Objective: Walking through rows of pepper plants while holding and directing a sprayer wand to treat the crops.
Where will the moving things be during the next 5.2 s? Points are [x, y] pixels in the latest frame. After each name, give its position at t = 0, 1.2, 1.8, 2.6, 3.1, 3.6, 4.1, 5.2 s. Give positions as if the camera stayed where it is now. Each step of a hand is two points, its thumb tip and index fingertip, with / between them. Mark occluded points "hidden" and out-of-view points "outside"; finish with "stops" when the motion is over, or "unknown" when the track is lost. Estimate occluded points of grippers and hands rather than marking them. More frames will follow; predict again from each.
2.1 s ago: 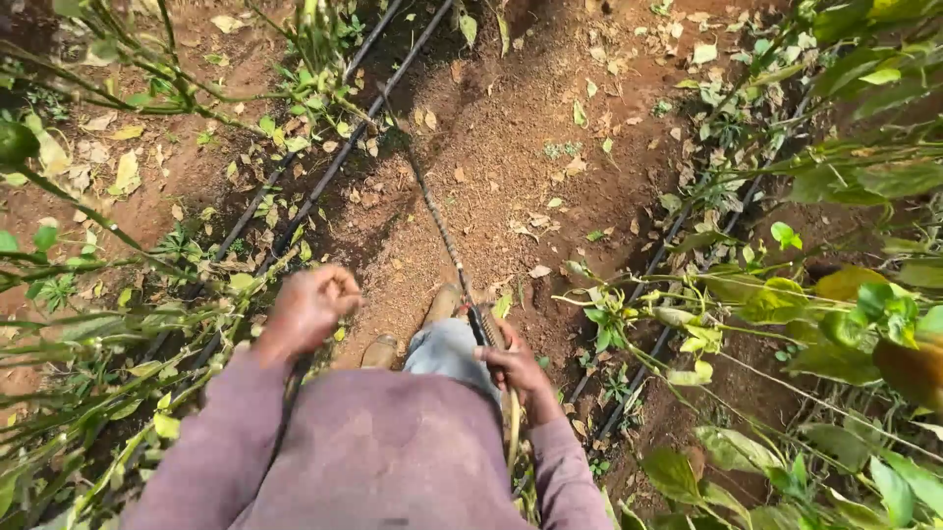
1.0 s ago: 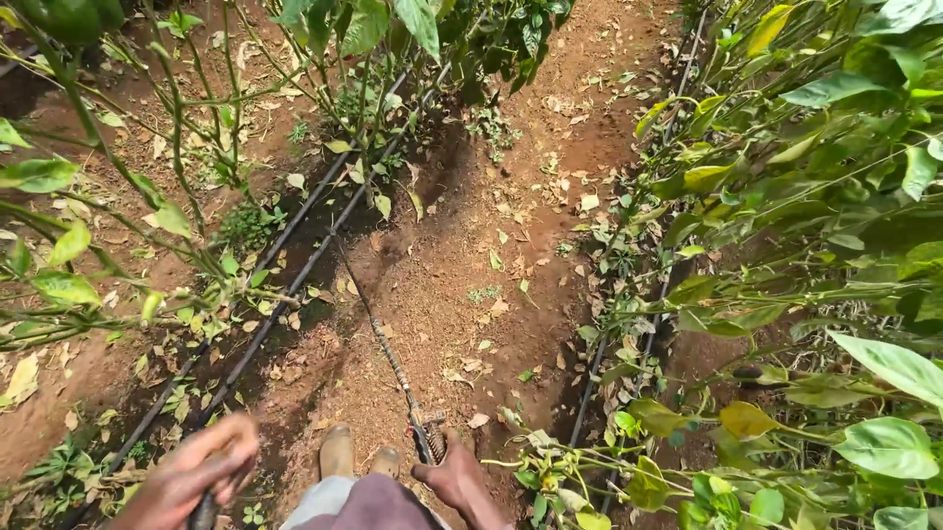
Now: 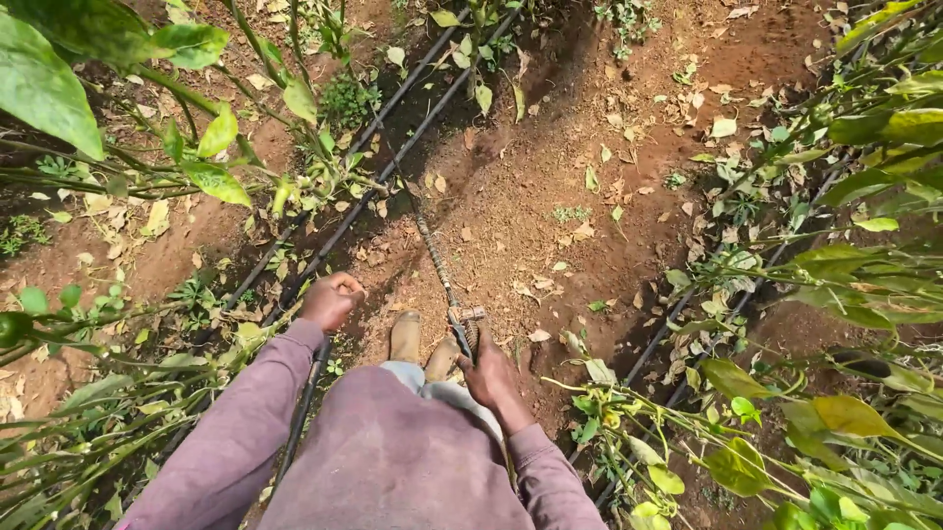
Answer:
metal sprayer wand: [439, 268] [489, 232] [491, 233] [565, 155] [602, 120] [604, 106] [572, 110] [553, 129]
black sprayer pump lever: [306, 395] [309, 362] [316, 348] [403, 303] [422, 284] [435, 239] [494, 189] [432, 231]
left hand: [366, 298]/[363, 294] [372, 279]/[371, 271] [382, 268]/[381, 261] [459, 224]/[454, 226] [459, 197]/[454, 197] [479, 157]/[475, 156] [548, 128]/[544, 149] [485, 154]/[477, 155]
right hand: [455, 360]/[477, 333] [486, 338]/[514, 320] [485, 336]/[516, 319] [553, 237]/[574, 231] [601, 192]/[613, 178] [598, 188]/[610, 177] [586, 199]/[601, 178] [568, 213]/[582, 196]

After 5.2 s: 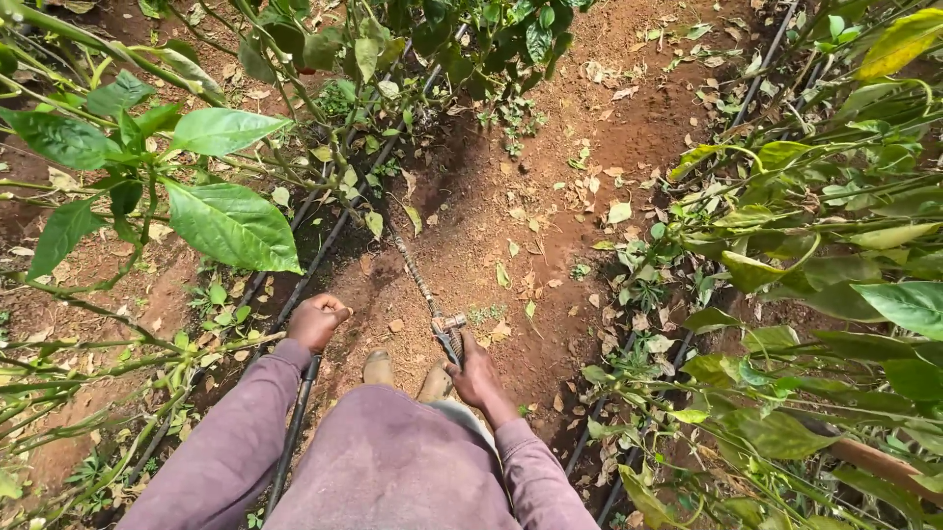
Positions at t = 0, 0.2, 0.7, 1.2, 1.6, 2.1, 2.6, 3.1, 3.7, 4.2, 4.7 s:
metal sprayer wand: [418, 280] [423, 282] [449, 297] [466, 280] [485, 230] [535, 171] [609, 104] [646, 28] outside outside outside
black sprayer pump lever: [299, 409] [305, 407] [330, 446] [337, 360] [320, 330] [386, 186] [453, 218] [550, 83] [527, 79] [579, 0] outside
left hand: [353, 314]/[347, 313] [358, 312]/[353, 311] [404, 376]/[397, 384] [398, 276]/[398, 279] [397, 244]/[385, 245] [399, 157]/[378, 188] [501, 142]/[501, 151] [613, 55]/[605, 54] [564, 31]/[584, 13] outside outside
right hand: [440, 366]/[459, 338] [445, 367]/[462, 338] [489, 409]/[506, 369] [504, 382]/[524, 343] [505, 310]/[525, 289] [537, 262]/[574, 243] [605, 187]/[626, 176] [650, 106]/[664, 98] [668, 29]/[670, 19] outside outside

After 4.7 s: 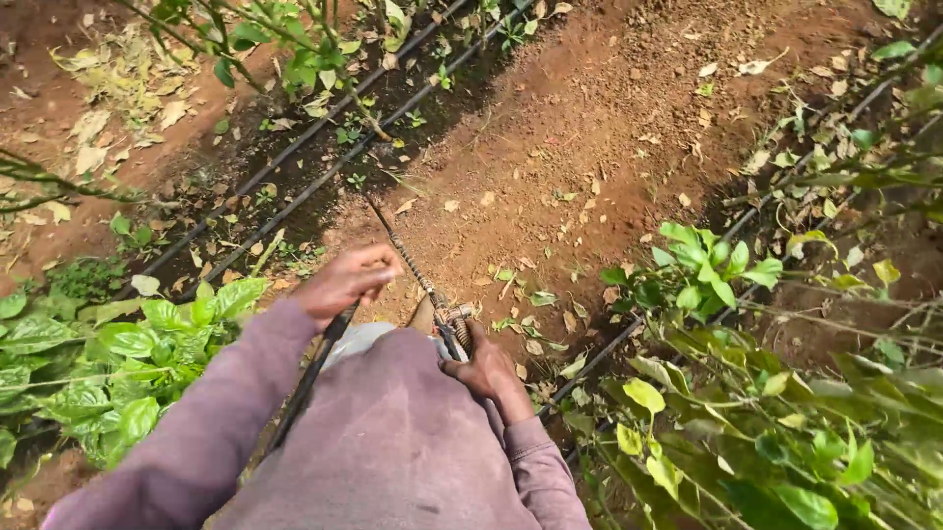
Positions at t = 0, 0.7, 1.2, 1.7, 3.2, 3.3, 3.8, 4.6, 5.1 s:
metal sprayer wand: [414, 271] [399, 228] [389, 193] [371, 176] [342, 210] [341, 208] [382, 194] [408, 197] [408, 195]
black sprayer pump lever: [315, 365] [326, 333] [331, 317] [296, 288] [354, 347] [355, 346] [258, 338] [391, 355] [384, 350]
left hand: [397, 271]/[399, 279] [372, 247]/[371, 242] [357, 201]/[357, 202] [311, 165]/[317, 171] [315, 239]/[312, 240] [316, 238]/[312, 237] [233, 290]/[268, 305] [358, 235]/[351, 238] [355, 230]/[349, 230]
right hand: [442, 364]/[467, 324] [443, 285]/[456, 279] [447, 264]/[454, 227] [435, 247]/[444, 202] [439, 234]/[422, 204] [436, 235]/[417, 204] [490, 221]/[462, 179] [519, 215]/[498, 189] [518, 218]/[498, 190]

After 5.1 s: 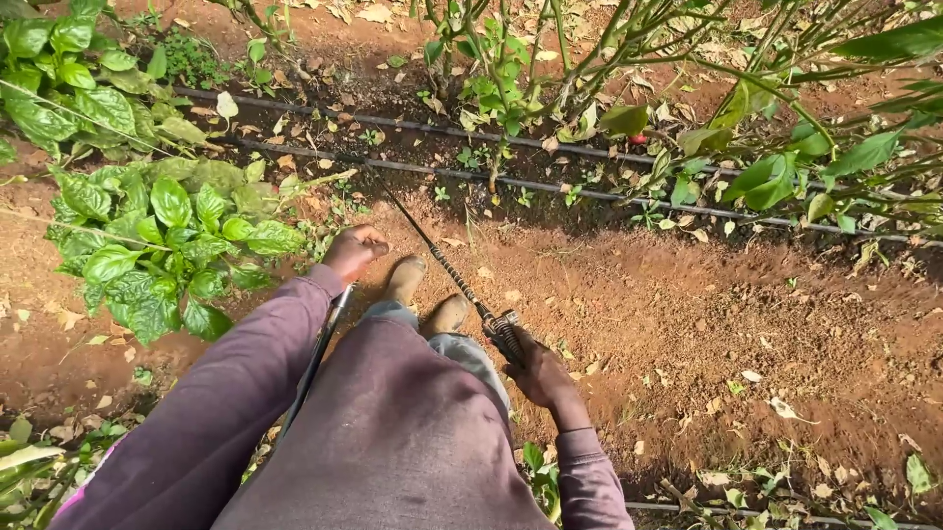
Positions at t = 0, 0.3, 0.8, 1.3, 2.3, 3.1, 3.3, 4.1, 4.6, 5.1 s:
metal sprayer wand: [449, 271] [457, 275] [515, 309] [568, 316] [534, 267] [535, 267] [533, 269] [572, 315] [574, 320] [579, 324]
black sprayer pump lever: [317, 350] [325, 346] [336, 362] [357, 370] [340, 249] [349, 245] [349, 244] [393, 252] [403, 245] [414, 249]
left hand: [392, 247]/[388, 241] [397, 245]/[400, 242] [451, 271]/[448, 272] [419, 371]/[395, 371] [443, 213]/[444, 207] [449, 216]/[450, 208] [453, 211]/[454, 205] [485, 240]/[487, 238] [510, 240]/[504, 235] [519, 249]/[514, 242]
right hand: [500, 372]/[510, 333] [488, 373]/[508, 333] [507, 415]/[544, 385] [511, 413]/[558, 393] [484, 340]/[517, 325] [482, 347]/[514, 333] [479, 350]/[514, 337] [507, 387]/[540, 382] [504, 391]/[534, 385] [509, 402]/[537, 395]

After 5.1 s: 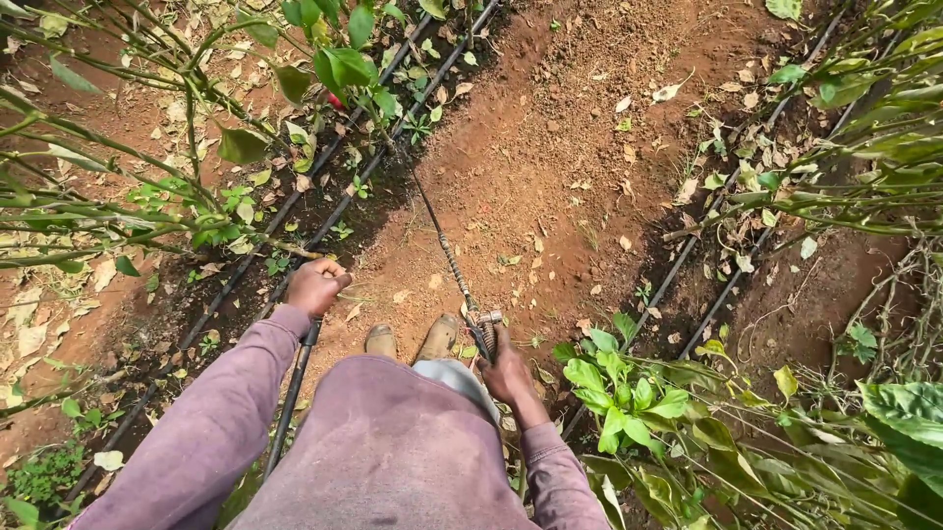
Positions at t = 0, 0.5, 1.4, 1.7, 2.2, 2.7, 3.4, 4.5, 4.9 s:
metal sprayer wand: [451, 262] [455, 263] [482, 242] [481, 239] [487, 205] [465, 179] [469, 166] [532, 144] [532, 144]
black sprayer pump lever: [295, 380] [319, 379] [364, 333] [374, 322] [380, 322] [349, 291] [359, 251] [408, 237] [413, 232]
left hand: [353, 280]/[347, 280] [381, 281]/[380, 289] [393, 326]/[379, 341] [406, 259]/[417, 268] [457, 255]/[443, 259] [407, 193]/[408, 192] [424, 165]/[418, 163] [457, 159]/[464, 159] [474, 156]/[472, 157]
right hand: [481, 365]/[495, 333] [474, 361]/[498, 330] [504, 345]/[532, 321] [502, 327]/[521, 300] [508, 305]/[527, 292] [496, 254]/[510, 234] [493, 245]/[510, 224] [552, 238]/[571, 221] [549, 242]/[568, 221]

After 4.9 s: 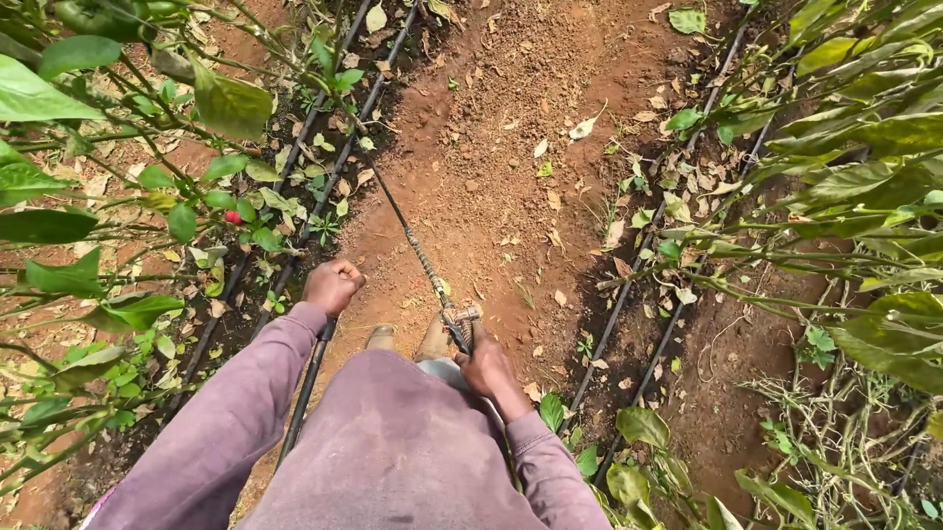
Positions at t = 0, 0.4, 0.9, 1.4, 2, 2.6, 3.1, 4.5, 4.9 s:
metal sprayer wand: [421, 258] [425, 253] [445, 253] [452, 227] [456, 175] [455, 158] [462, 156] [485, 132] [495, 126]
black sprayer pump lever: [308, 381] [319, 376] [353, 397] [316, 385] [284, 254] [321, 247] [375, 307] [367, 270] [374, 263]
left hand: [363, 283]/[363, 283] [372, 278]/[369, 278] [422, 307]/[422, 323] [333, 388]/[352, 415] [290, 218]/[312, 264] [348, 175]/[353, 217] [407, 208]/[405, 208] [408, 171]/[404, 171] [418, 167]/[412, 167]
right hand: [451, 361]/[473, 327] [461, 357]/[481, 324] [472, 355]/[499, 322] [484, 322]/[507, 297] [490, 267]/[523, 235] [491, 251]/[512, 225] [508, 234]/[519, 203] [512, 230]/[529, 206] [518, 226]/[538, 199]

